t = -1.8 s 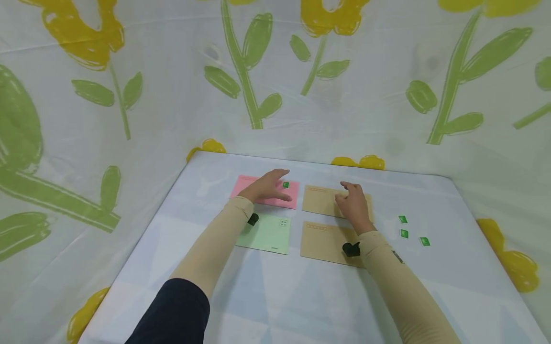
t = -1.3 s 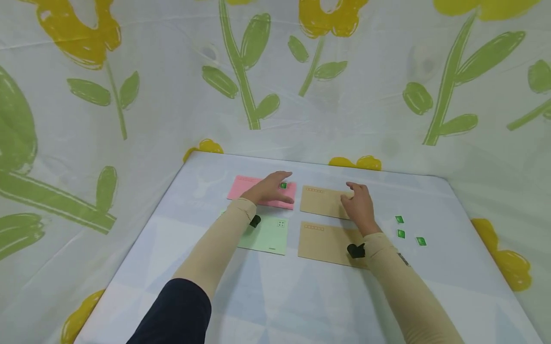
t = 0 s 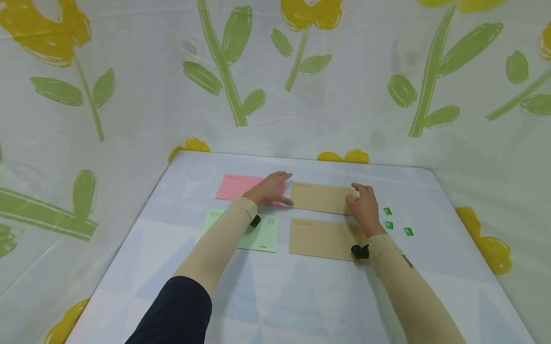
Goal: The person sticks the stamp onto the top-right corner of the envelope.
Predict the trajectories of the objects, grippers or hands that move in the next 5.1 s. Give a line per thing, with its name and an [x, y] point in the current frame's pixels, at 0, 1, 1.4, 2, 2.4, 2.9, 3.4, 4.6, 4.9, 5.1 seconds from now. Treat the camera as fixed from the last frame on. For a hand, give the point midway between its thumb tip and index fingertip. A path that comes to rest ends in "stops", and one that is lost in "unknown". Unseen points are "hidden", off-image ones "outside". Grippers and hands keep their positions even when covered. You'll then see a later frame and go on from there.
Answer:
right hand: [350, 190] [363, 195] [367, 197] [376, 200] [385, 205] [390, 210] [389, 209] [387, 206] stops

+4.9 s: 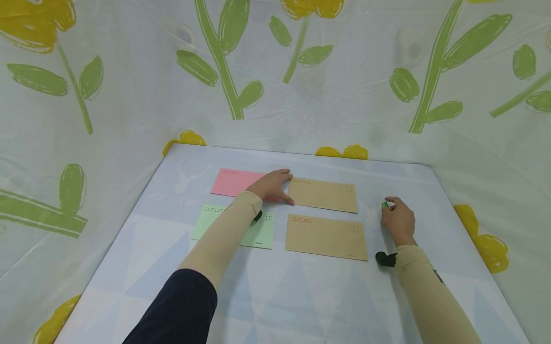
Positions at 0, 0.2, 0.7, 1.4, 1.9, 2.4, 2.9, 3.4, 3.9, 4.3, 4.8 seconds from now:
small green postage stamp: [385, 204] [384, 204] [380, 201] [375, 198] [370, 195] [364, 193] [358, 190] [353, 187] [348, 187] [344, 187] [343, 186]
right hand: [386, 203] [386, 202] [381, 200] [377, 196] [371, 194] [366, 192] [360, 189] [354, 186] [349, 185] [346, 185] [343, 186]

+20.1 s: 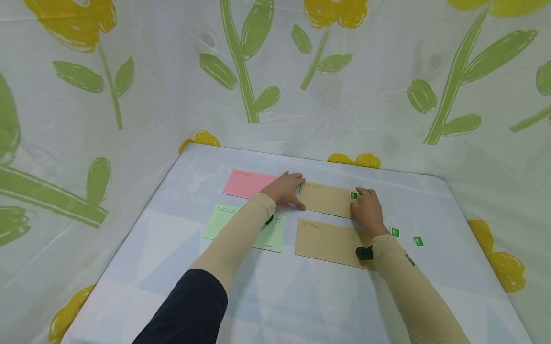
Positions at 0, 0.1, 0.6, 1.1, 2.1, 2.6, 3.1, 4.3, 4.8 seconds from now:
left hand: [304, 195] [304, 195] [301, 192] [299, 192] [292, 191] [291, 192] [289, 194] [279, 197] [270, 199]
right hand: [355, 196] [355, 196] [354, 194] [361, 195] [374, 199] [381, 204] [390, 211] [407, 227] [408, 229]

